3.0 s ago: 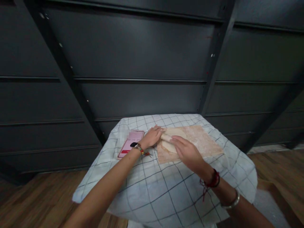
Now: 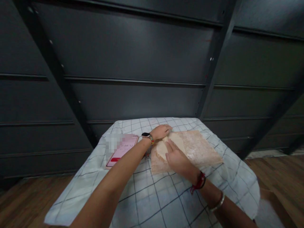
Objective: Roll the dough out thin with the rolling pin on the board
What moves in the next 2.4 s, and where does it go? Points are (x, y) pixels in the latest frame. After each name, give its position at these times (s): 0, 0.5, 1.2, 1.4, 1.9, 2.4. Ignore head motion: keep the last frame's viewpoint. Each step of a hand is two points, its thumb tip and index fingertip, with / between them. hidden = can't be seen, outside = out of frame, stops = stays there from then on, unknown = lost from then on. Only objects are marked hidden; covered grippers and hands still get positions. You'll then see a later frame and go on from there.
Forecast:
wooden rolling pin: (167, 141) (163, 142) (159, 145) (158, 146) (172, 136) (176, 139)
left hand: (169, 131)/(172, 132) (166, 134)/(169, 134) (156, 135)/(161, 135) (155, 136)/(159, 133) (164, 130)/(164, 134) (170, 131)/(171, 131)
right hand: (168, 156)/(164, 149) (159, 160)/(158, 152) (153, 162)/(151, 154) unknown

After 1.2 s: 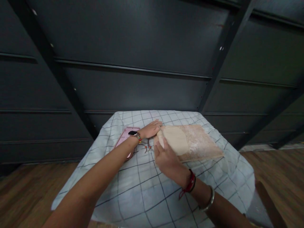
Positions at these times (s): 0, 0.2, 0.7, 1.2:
wooden rolling pin: (161, 138) (160, 138) (175, 129) (178, 132)
left hand: (159, 128)/(163, 127) (157, 128)/(160, 126) (167, 123)/(166, 127) (173, 124)/(173, 124)

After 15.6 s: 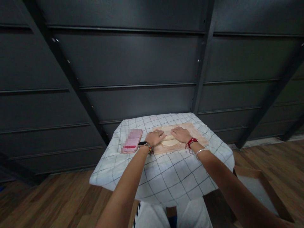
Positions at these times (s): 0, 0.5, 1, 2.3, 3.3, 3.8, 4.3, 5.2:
wooden rolling pin: (169, 137) (169, 137) (170, 137) (168, 137) (170, 141) (171, 144) (170, 142) (170, 140)
right hand: (172, 133)/(172, 132) (172, 133)/(172, 132) (172, 132)/(172, 132) (171, 133)/(171, 132) (175, 140)/(173, 137) (176, 144)/(174, 142) (175, 143)/(174, 139) (176, 137)/(175, 136)

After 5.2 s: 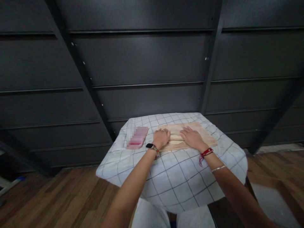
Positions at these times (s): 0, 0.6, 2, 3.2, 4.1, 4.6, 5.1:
right hand: (181, 134)/(181, 134) (181, 135)/(181, 132) (181, 135)/(183, 137) (180, 135)/(182, 136) (180, 143)/(182, 141) (181, 137)/(183, 138) (181, 135)/(182, 137)

